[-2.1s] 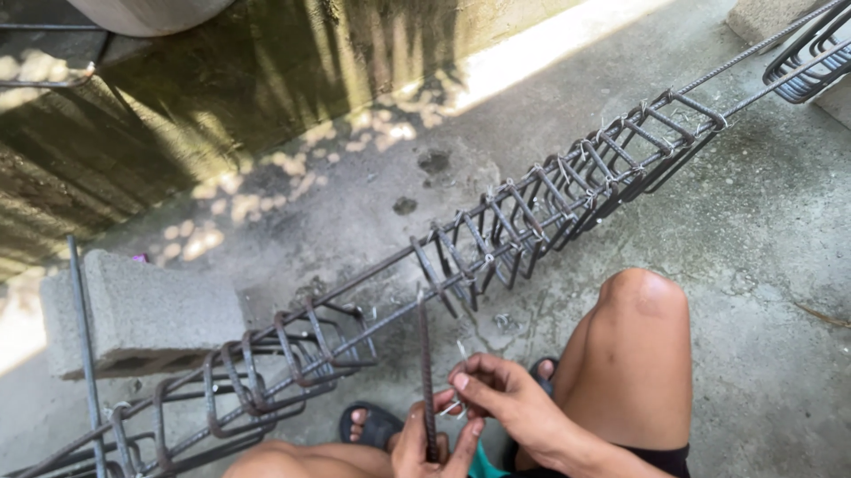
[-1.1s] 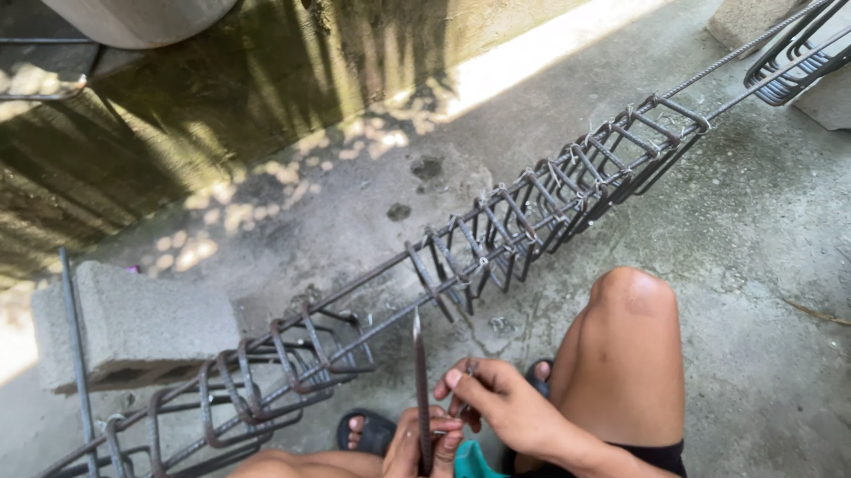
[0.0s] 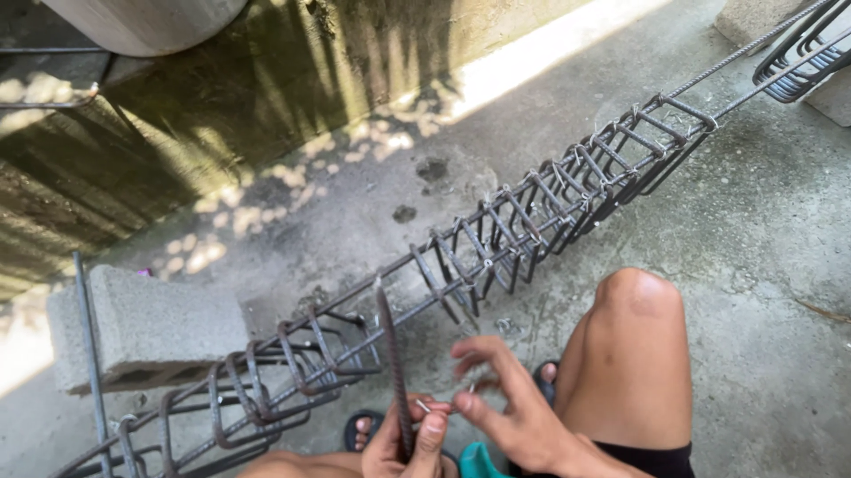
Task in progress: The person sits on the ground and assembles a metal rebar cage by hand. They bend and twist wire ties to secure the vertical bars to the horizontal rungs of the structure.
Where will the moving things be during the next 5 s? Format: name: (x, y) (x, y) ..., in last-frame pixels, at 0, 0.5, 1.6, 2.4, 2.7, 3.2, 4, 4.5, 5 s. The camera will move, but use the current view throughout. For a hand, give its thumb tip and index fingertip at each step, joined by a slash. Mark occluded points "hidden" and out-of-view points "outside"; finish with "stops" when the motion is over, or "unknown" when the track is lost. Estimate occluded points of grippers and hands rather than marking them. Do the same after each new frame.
rebar tying hook with looped handle: (399, 382) (406, 376) (423, 408) (426, 386) (430, 376) (427, 371) (436, 372) (389, 385) (405, 383)
thin silver wire tie: (428, 406) (434, 401) (462, 413) (446, 410) (456, 404) (470, 353) (475, 292) (446, 288) (437, 291)
left hand: (436, 422)/(425, 414) (439, 418)/(444, 409) (459, 429)/(451, 425) (450, 430)/(453, 429) (456, 413)/(455, 406) (442, 396)/(455, 387) (445, 401)/(434, 373) (392, 398)/(394, 376) (413, 410)/(410, 386)
right hand: (458, 402)/(455, 353) (454, 427)/(477, 429) (458, 382)/(446, 402) (460, 439)/(449, 433) (478, 404)/(448, 397) (483, 361)/(472, 343) (483, 306)/(479, 296) (456, 292)/(450, 284) (449, 292)/(444, 285)

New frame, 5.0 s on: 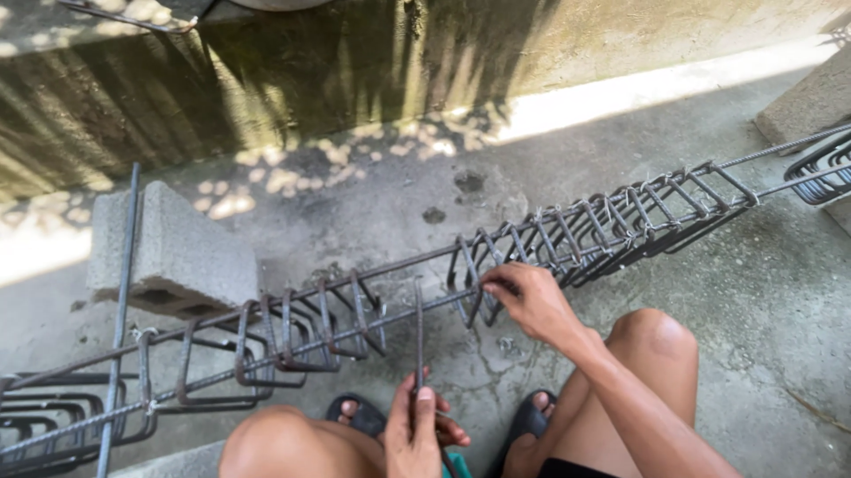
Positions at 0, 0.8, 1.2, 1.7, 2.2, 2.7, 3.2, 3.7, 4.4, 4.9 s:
rebar tying hook with looped handle: (420, 369) (423, 364) (405, 354) (427, 357) (408, 352) (432, 363) (445, 373) (460, 374) (449, 383) (450, 391)
left hand: (424, 397)/(423, 374) (410, 394)/(422, 377) (391, 368)/(412, 371) (415, 402)/(409, 366) (391, 379)/(394, 358) (419, 412)/(413, 378) (438, 422)/(426, 398) (459, 428)/(441, 396) (437, 427)/(443, 401) (475, 446)/(461, 422)
right hand: (491, 291)/(486, 283) (489, 306)/(480, 302) (490, 313)/(483, 302) (491, 304)/(483, 298) (490, 296)/(480, 290) (484, 295)/(475, 289) (472, 289)/(468, 285) (482, 290)/(474, 286) (474, 321)/(467, 279) (480, 311)/(470, 301)

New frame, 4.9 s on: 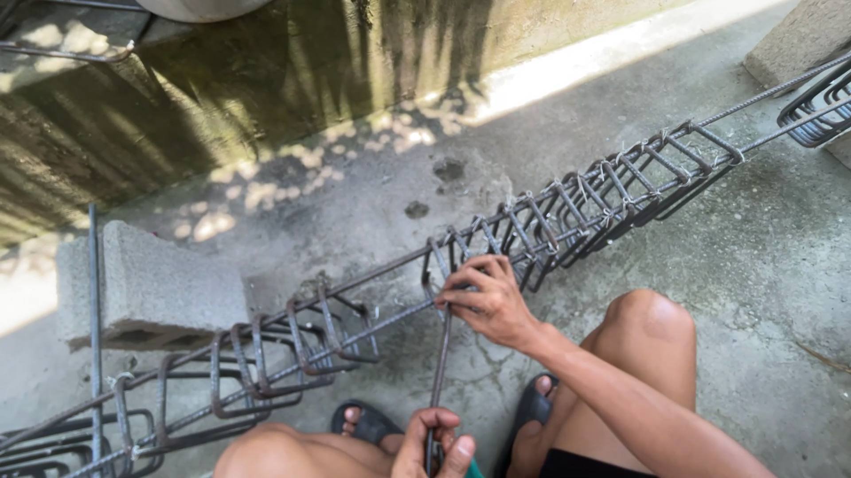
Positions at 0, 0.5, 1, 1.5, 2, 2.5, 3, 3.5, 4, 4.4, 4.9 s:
rebar tying hook with looped handle: (436, 392) (437, 388) (434, 396) (414, 394) (418, 385) (476, 394) (494, 397) (508, 391) (471, 383) (462, 390) (459, 384)
left hand: (466, 445)/(450, 422) (442, 434)/(421, 429) (420, 436)/(470, 417) (420, 432)/(432, 420) (402, 455)/(393, 423) (555, 464)/(565, 466) outside/(568, 465) (581, 467)/(597, 452) (496, 464)/(551, 434) outside/(541, 438) (450, 461)/(474, 476)
right hand: (452, 311)/(439, 302) (431, 317)/(437, 293) (439, 300)/(437, 295) (434, 316)/(430, 303) (447, 321)/(434, 303) (452, 320)/(438, 293) (455, 318)/(444, 307) (451, 322)/(438, 303) stops

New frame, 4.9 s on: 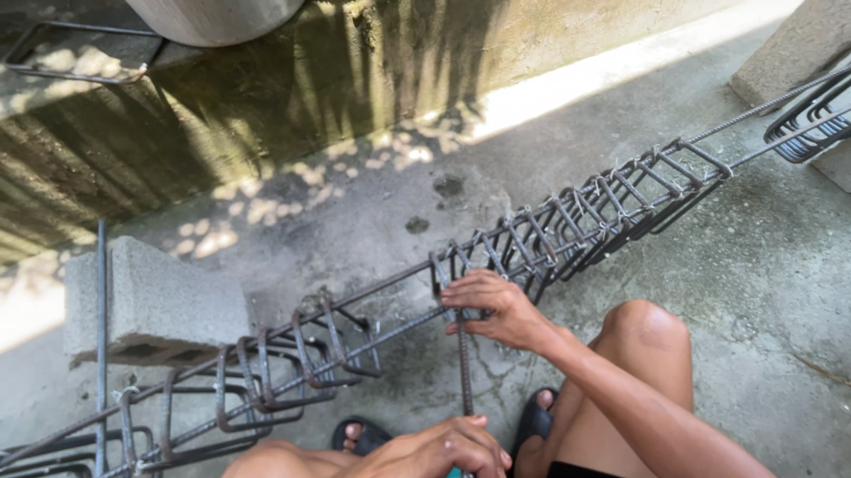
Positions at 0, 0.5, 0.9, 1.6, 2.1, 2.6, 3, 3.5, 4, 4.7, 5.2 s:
rebar tying hook with looped handle: (467, 392) (498, 393) (508, 380) (508, 385) (500, 389) (440, 400) (519, 392) (515, 374) (533, 391) (534, 388) (526, 358)
left hand: (459, 466)/outside (533, 472)/(558, 468) (554, 450)/(560, 438) (549, 460)/(554, 444) (542, 467)/(544, 466) (346, 463)/(360, 459) (526, 472)/(530, 460) (585, 464)/(593, 438) (572, 454)/(573, 447) (594, 460)/(546, 410) (635, 451)/(619, 428)
right hand: (454, 335)/(443, 304) (456, 335)/(441, 297) (455, 338)/(442, 314) (451, 315)/(440, 306) (454, 335)/(442, 310) (464, 327)/(442, 314) (447, 324)/(445, 311) (433, 326)/(456, 320) (443, 326)/(430, 307) (460, 318)/(449, 306) (461, 319)/(449, 289)

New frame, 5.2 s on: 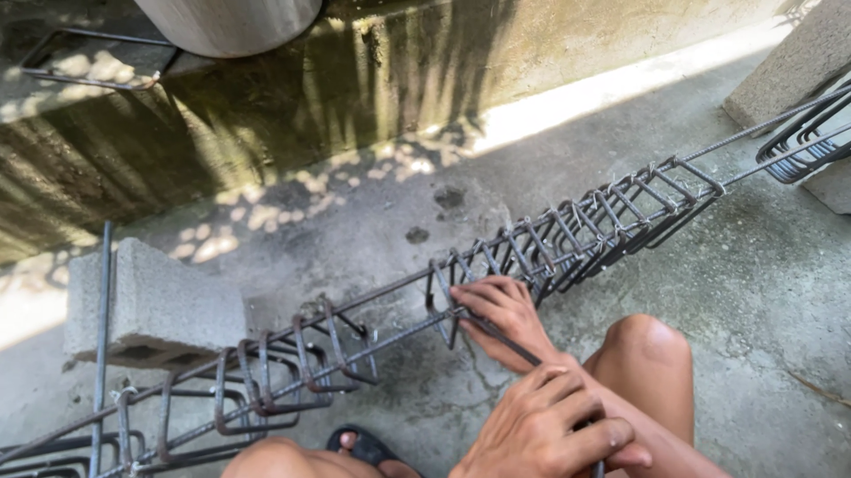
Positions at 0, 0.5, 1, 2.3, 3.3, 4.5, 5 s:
rebar tying hook with looped handle: (532, 361) (529, 362) (521, 359) (509, 367) (476, 397) (418, 285) (408, 289)
left hand: (642, 455)/(625, 432) (642, 446)/(621, 435) (629, 445)/(612, 431) (587, 462)/(576, 436) (499, 404)/(484, 359) (405, 333)/(406, 292) (379, 338)/(399, 292)
right hand: (463, 323)/(453, 292) (456, 323)/(449, 320) (448, 310)/(428, 314) (448, 316)/(441, 331) (467, 431)/(462, 420) (452, 306)/(453, 274) (449, 309)/(458, 291)

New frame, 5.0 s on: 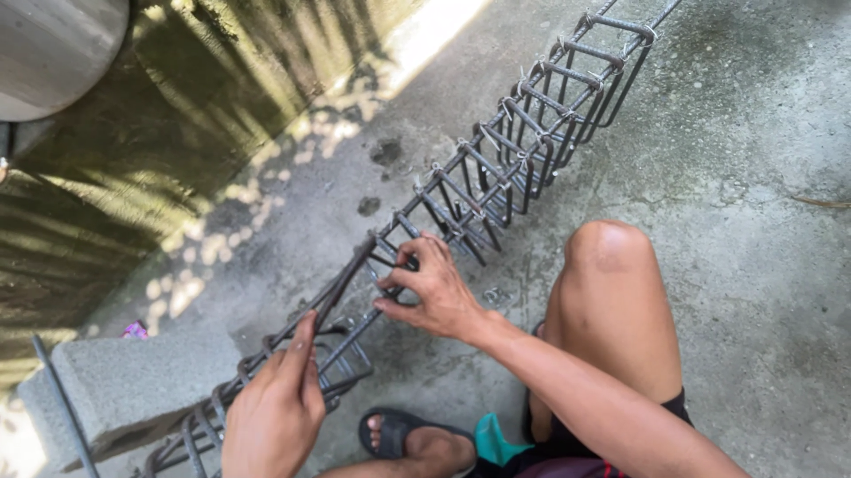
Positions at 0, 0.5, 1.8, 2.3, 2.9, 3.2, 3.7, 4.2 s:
rebar tying hook with looped handle: (322, 308) (310, 307) (359, 288) (304, 292) (317, 303) (321, 302) (340, 307) (344, 291)
left hand: (309, 370)/(310, 316) (291, 368)/(297, 315) (366, 312)/(356, 283) (309, 312)/(310, 291) (319, 330)/(332, 308) (324, 330)/(340, 308) (335, 335)/(354, 315) (333, 323)/(360, 296)

